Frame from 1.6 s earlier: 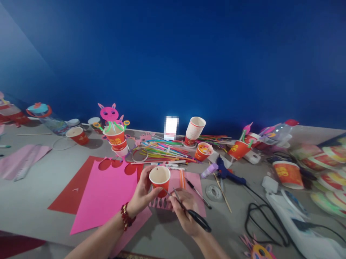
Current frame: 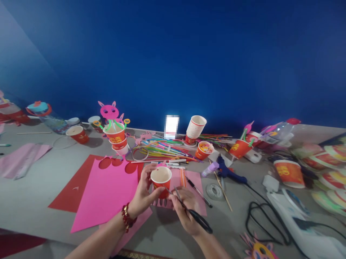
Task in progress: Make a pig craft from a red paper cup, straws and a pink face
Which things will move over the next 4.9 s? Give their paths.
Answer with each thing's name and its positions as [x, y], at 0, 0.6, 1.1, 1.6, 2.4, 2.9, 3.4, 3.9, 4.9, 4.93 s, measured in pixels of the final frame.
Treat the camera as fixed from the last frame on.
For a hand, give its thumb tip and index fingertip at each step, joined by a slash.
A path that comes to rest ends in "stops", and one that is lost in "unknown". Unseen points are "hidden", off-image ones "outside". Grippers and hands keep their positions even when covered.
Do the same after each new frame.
red paper cup: [161, 181] [162, 182] [163, 180] [161, 176] [163, 172] [165, 171] [166, 170] [167, 170] [176, 169] [175, 169]
black-handled scissors: [189, 211] [189, 211] [189, 210] [188, 206] [191, 204] [192, 211] [193, 200] [194, 203] [193, 208] [193, 208]
left hand: [162, 186]/[156, 169] [163, 186]/[156, 167] [163, 186]/[163, 183] [159, 184]/[164, 185] [161, 182]/[170, 180] [165, 179]/[171, 183] [165, 180]/[174, 179] [167, 180]/[173, 182] [170, 183]/[170, 189] [170, 183]/[170, 190]
right hand: [174, 195]/[169, 205] [175, 195]/[169, 205] [174, 194]/[169, 204] [174, 191]/[167, 204] [178, 188]/[169, 198] [177, 193]/[171, 201] [182, 185]/[171, 194] [181, 186]/[171, 193] [178, 191]/[171, 197] [179, 191]/[171, 198]

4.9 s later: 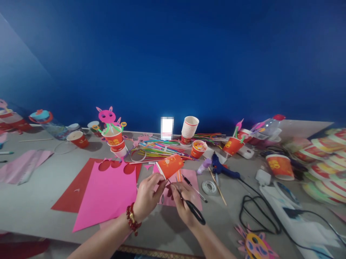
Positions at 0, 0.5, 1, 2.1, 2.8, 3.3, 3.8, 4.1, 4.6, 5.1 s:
red paper cup: [170, 167] [170, 168] [164, 169] [155, 181] [156, 187] [156, 189] [160, 188] [159, 189] [157, 191] [156, 191]
black-handled scissors: [187, 201] [186, 200] [187, 193] [183, 194] [187, 205] [186, 205] [188, 199] [186, 203] [183, 209] [184, 205]
left hand: [165, 180]/[165, 186] [162, 175]/[163, 180] [164, 184]/[165, 186] [163, 187]/[151, 172] [158, 183]/[161, 167] [162, 183]/[166, 175] [166, 185]/[166, 174] [165, 185]/[165, 176] [164, 187]/[164, 179] [163, 187]/[163, 178]
right hand: [173, 186]/[166, 193] [172, 187]/[166, 193] [176, 180]/[167, 193] [173, 181]/[166, 200] [173, 189]/[171, 200] [172, 190]/[170, 197] [174, 185]/[173, 198] [172, 188]/[172, 198] stops

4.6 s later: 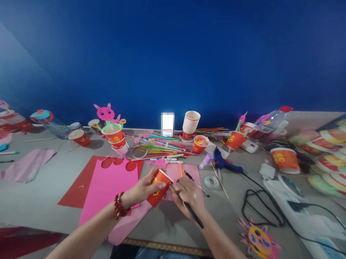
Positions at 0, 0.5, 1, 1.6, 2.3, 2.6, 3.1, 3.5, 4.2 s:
red paper cup: [159, 187] [158, 187] [160, 186] [158, 189] [158, 188] [159, 187] [162, 182] [160, 178] [157, 176]
black-handled scissors: [185, 204] [187, 200] [188, 190] [185, 202] [190, 196] [190, 195] [192, 188] [189, 188] [185, 191]
left hand: [166, 183]/[166, 175] [165, 183]/[165, 174] [166, 185]/[165, 171] [165, 184]/[165, 175] [161, 178]/[167, 172] [161, 177]/[167, 170] [152, 175]/[165, 165] [164, 193]/[161, 161] [157, 177]/[160, 169]
right hand: [173, 185]/[173, 193] [172, 186]/[172, 194] [173, 180]/[171, 195] [171, 186]/[172, 194] [174, 185]/[172, 199] [173, 183]/[172, 195] [178, 176]/[180, 189] [176, 179]/[173, 187] [169, 182]/[168, 201]

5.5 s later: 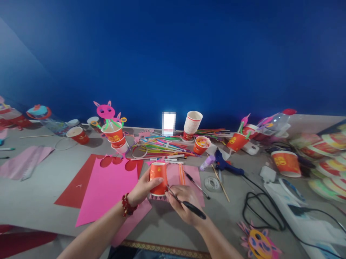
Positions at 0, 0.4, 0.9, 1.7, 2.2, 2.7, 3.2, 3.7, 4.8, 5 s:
red paper cup: [158, 179] [155, 174] [159, 176] [169, 189] [162, 181] [156, 173] [150, 170] [150, 172] stops
black-handled scissors: [183, 203] [189, 191] [191, 198] [195, 187] [202, 210] [193, 213] [171, 203] [171, 204] [170, 200] [170, 200]
left hand: [163, 177]/[162, 172] [155, 173]/[159, 169] [152, 169]/[164, 172] [168, 202]/[170, 177] unknown
right hand: [168, 192]/[172, 206] [176, 181]/[175, 200] [171, 185]/[171, 184] [187, 176]/[180, 179] [196, 201]/[194, 204] [178, 191]/[177, 197] [160, 190]/[158, 200] [160, 190]/[157, 199] unknown

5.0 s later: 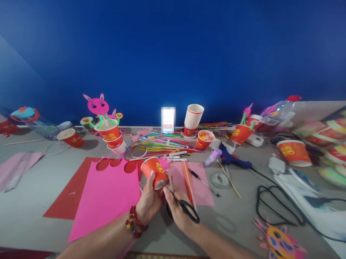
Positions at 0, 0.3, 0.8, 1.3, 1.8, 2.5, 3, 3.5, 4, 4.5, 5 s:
black-handled scissors: [177, 201] [177, 201] [182, 200] [186, 197] [183, 205] [186, 202] [183, 205] [183, 204] [185, 202] [185, 198] [185, 195]
left hand: [156, 170]/[164, 176] [157, 172]/[166, 176] [159, 174]/[162, 176] [160, 173]/[167, 178] [159, 172]/[164, 173] [156, 175]/[165, 173] [158, 173]/[165, 174] [161, 174]/[168, 173] [163, 177]/[168, 176] [161, 179]/[163, 186] [163, 177]/[168, 183]
right hand: [166, 189]/[157, 188] [164, 188]/[158, 189] [169, 187]/[164, 196] [172, 184]/[170, 198] [170, 188]/[166, 195] [171, 187]/[169, 198] [169, 187]/[166, 191] [168, 186]/[165, 191] [169, 186]/[161, 192] [172, 192]/[160, 191] [172, 180]/[166, 203]

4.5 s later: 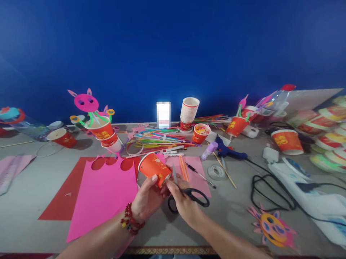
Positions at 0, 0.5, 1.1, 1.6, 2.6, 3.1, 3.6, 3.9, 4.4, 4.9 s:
black-handled scissors: [182, 192] [183, 189] [182, 190] [183, 189] [184, 198] [189, 200] [210, 197] [212, 195] [216, 204] [219, 191]
left hand: [158, 175]/[160, 182] [160, 173]/[165, 178] [155, 171]/[167, 172] [158, 171]/[165, 175] [156, 166]/[165, 171] [152, 170]/[155, 162] [169, 184]/[162, 170] [168, 183]/[164, 173] [168, 183]/[164, 172] [167, 182]/[161, 169]
right hand: [169, 186]/[157, 187] [169, 175]/[164, 198] [168, 177]/[163, 195] [169, 176]/[159, 190] [168, 183]/[170, 199] [172, 183]/[176, 199] [210, 187]/[201, 186] [218, 188]/[205, 187] [224, 206]/[213, 191] [224, 200]/[215, 190]

